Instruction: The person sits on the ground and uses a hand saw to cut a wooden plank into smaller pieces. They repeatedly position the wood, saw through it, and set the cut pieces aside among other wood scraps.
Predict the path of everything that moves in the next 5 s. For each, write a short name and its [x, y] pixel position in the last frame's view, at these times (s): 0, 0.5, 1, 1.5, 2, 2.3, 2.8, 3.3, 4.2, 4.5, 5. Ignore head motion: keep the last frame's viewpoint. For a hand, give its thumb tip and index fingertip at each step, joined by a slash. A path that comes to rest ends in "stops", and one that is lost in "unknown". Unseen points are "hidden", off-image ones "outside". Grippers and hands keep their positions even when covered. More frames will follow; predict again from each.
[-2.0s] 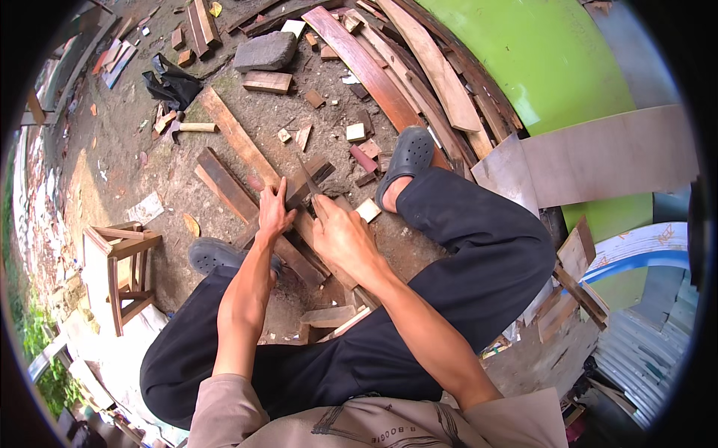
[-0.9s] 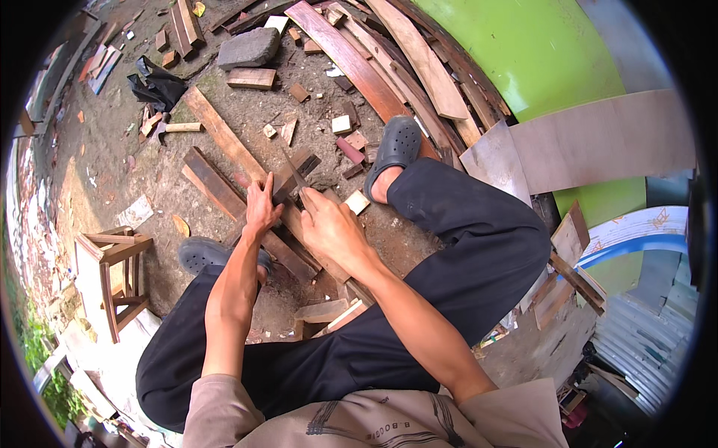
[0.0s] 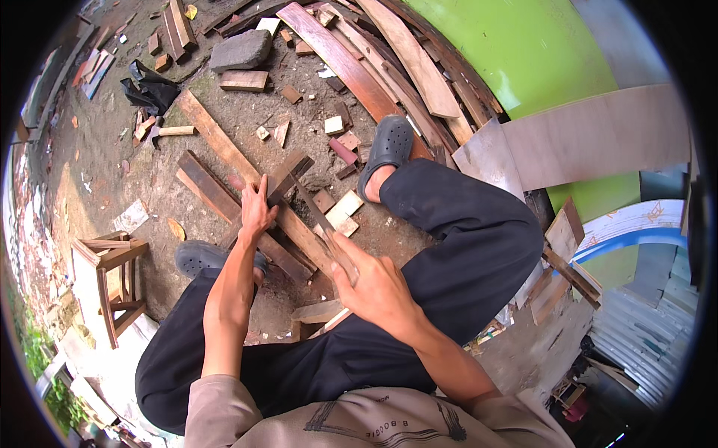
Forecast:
hand saw with wooden handle: [320, 220] [303, 210] [412, 250] [380, 208] [353, 203] [352, 202] [350, 199] [355, 194] [346, 204] [287, 189] [278, 138]
long dark wooden plank: [238, 228] [241, 223] [238, 229] [242, 237] [244, 249] [251, 255] [252, 253] [268, 258] [236, 243] [233, 246] [219, 247]
left hand: [274, 211]/[264, 179] [276, 207]/[266, 173] [279, 205]/[264, 174] [293, 200]/[272, 177] [302, 206]/[282, 191] [304, 212]/[293, 202] [322, 208]/[315, 188] [342, 210]/[323, 182] [294, 206]/[274, 181] [279, 211]/[262, 188] [240, 190]/[216, 187]
right hand: [339, 271]/[339, 242] [321, 233]/[325, 208] [422, 286]/[427, 248] [417, 249]/[417, 220] [402, 234]/[405, 208] unknown

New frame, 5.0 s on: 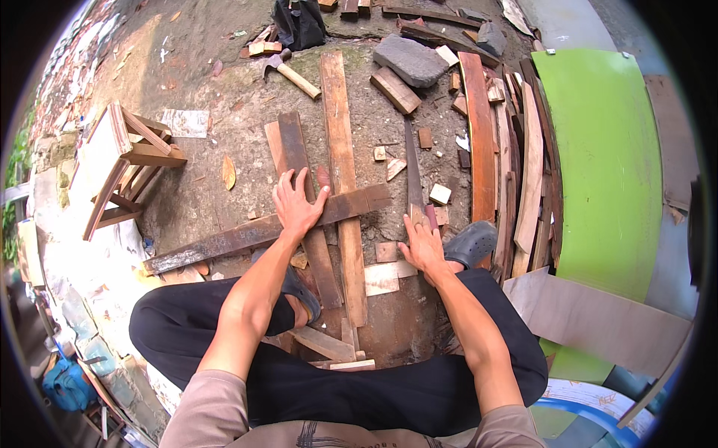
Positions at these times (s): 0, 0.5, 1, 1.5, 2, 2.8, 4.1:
long dark wooden plank: [267, 227] [259, 201] [266, 199] [260, 219] [271, 225] [273, 223] [314, 237]
claw hammer with wooden handle: [291, 75] [288, 75] [287, 79] [440, 227] [407, 216] [402, 241] [424, 281]
left hand: [325, 190]/[303, 169] [320, 196]/[302, 175] [319, 198]/[302, 176] [321, 191]/[303, 172] [318, 187]/[300, 169] [318, 187]/[300, 170] [379, 197]/[363, 183]
right hand: [402, 244]/[410, 216] [302, 106]/[300, 94] [287, 93]/[300, 89] [402, 232]/[406, 232] [392, 237]/[399, 234] [387, 248]/[390, 249] [396, 307]/[394, 308]

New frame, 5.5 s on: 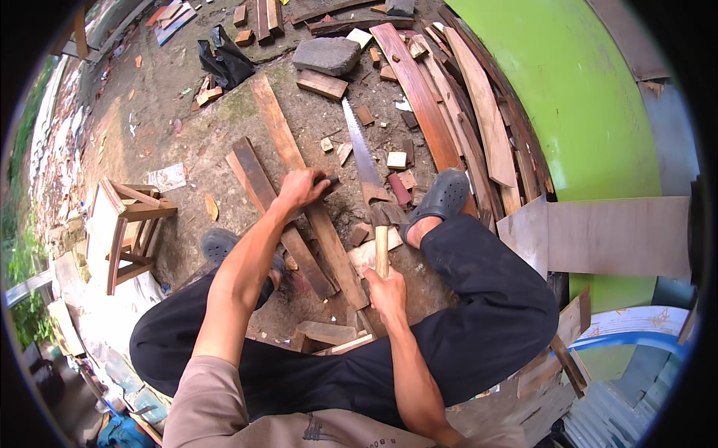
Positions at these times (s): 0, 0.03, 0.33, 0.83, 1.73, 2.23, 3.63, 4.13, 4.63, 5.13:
hand saw with wooden handle: [366, 164] [366, 164] [366, 164] [366, 164] [366, 164] [366, 164] [366, 164] [371, 163] [396, 210] [332, 268]
long dark wooden plank: [258, 227] [264, 223] [264, 223] [259, 224] [257, 230] [249, 242] [245, 234] [245, 242] [251, 250] [245, 247]
claw hammer with wooden handle: [381, 241] [382, 241] [377, 237] [374, 237] [369, 243] [364, 253] [411, 147] stops
small dark wood offcut: [329, 183] [326, 178] [282, 145] [282, 133] stops
left hand: [327, 183]/[319, 176] [325, 179]/[316, 175] [283, 150]/[282, 154] [330, 188]/[327, 179] [303, 176]/[297, 178] [315, 212]/[293, 179] [300, 210]/[296, 202] [313, 230]/[298, 206] [315, 230]/[298, 206] [307, 220]/[294, 202]
right hand: [366, 270]/[369, 274] [366, 270]/[368, 275] [363, 267]/[365, 268] [361, 266]/[366, 276] [358, 266]/[361, 274] [360, 269]/[375, 274] [421, 174]/[417, 159] [378, 215]/[384, 206] [397, 245]/[402, 243] [344, 314]/[353, 318]

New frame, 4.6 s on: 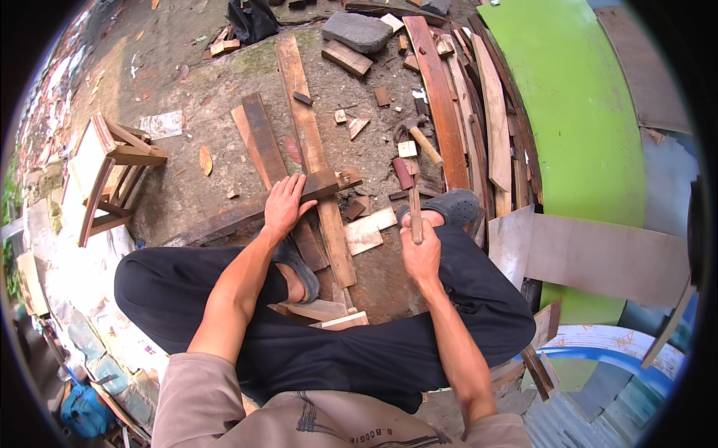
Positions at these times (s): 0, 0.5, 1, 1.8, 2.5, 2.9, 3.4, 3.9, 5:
hand saw with wooden handle: [414, 193] [349, 239] [375, 227] [370, 237] [364, 227] [356, 224] [356, 212] [363, 240] [354, 212]
left hand: [315, 203]/[302, 176] [308, 192]/[297, 171] [313, 197]/[300, 172] [307, 204]/[301, 173] [308, 214]/[303, 183] [310, 212]/[305, 183] [311, 211]/[305, 182] [307, 211]/[305, 182] [304, 213]/[306, 184]
right hand: [405, 227]/[409, 227] [352, 289]/[359, 294] [407, 267]/[394, 274] [405, 275]/[393, 285] [391, 258]/[381, 267] [378, 256]/[368, 264] [386, 249]/[373, 257] [392, 271]/[384, 280] [368, 236]/[361, 246]

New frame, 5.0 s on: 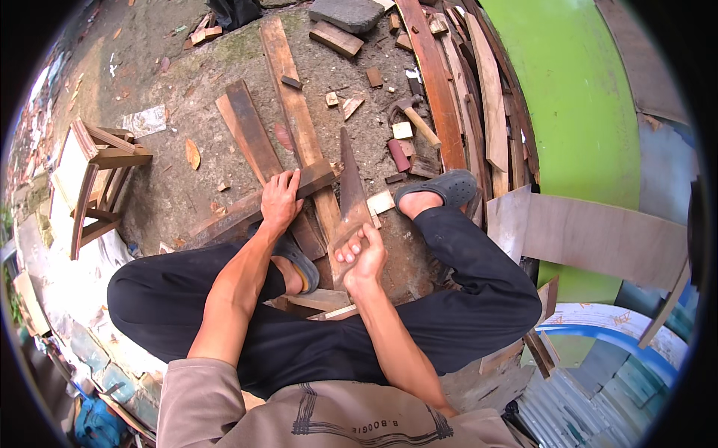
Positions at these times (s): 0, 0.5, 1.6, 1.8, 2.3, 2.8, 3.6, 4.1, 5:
hand saw with wooden handle: [352, 199] [357, 201] [345, 212] [349, 202] [347, 202] [342, 218] [347, 239] [345, 203] [346, 223]
right hand: [368, 223]/[362, 234] [378, 221]/[373, 231] [355, 239]/[348, 252] [367, 228]/[360, 239] [364, 221]/[355, 234] [355, 248]/[347, 260] [362, 275]/[358, 289] [356, 232]/[350, 243] [337, 256]/[353, 225]

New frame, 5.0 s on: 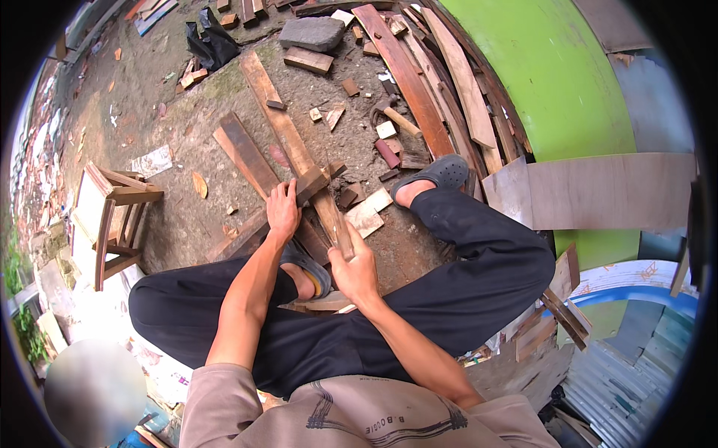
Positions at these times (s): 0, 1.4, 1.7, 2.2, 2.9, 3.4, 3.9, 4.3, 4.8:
hand saw with wooden handle: [338, 215] [398, 203] [401, 200] [403, 202] [391, 208] [360, 227] [340, 221] [346, 222] [339, 213]
long dark wooden plank: [258, 222] [270, 223] [272, 223] [277, 221] [267, 231] [257, 228] [260, 224] stops
left hand: [296, 208]/[292, 179] [313, 173]/[308, 167] [334, 184]/[329, 180] [332, 181]/[326, 178] [327, 202]/[305, 181] [316, 196]/[301, 177] stops
right hand: [334, 246]/[346, 217] [408, 246]/[414, 220] [410, 245]/[417, 220] [411, 246]/[419, 223] [403, 251]/[410, 225] [377, 278]/[381, 248] [355, 268]/[359, 240] [367, 267]/[371, 240] [348, 258]/[355, 229]

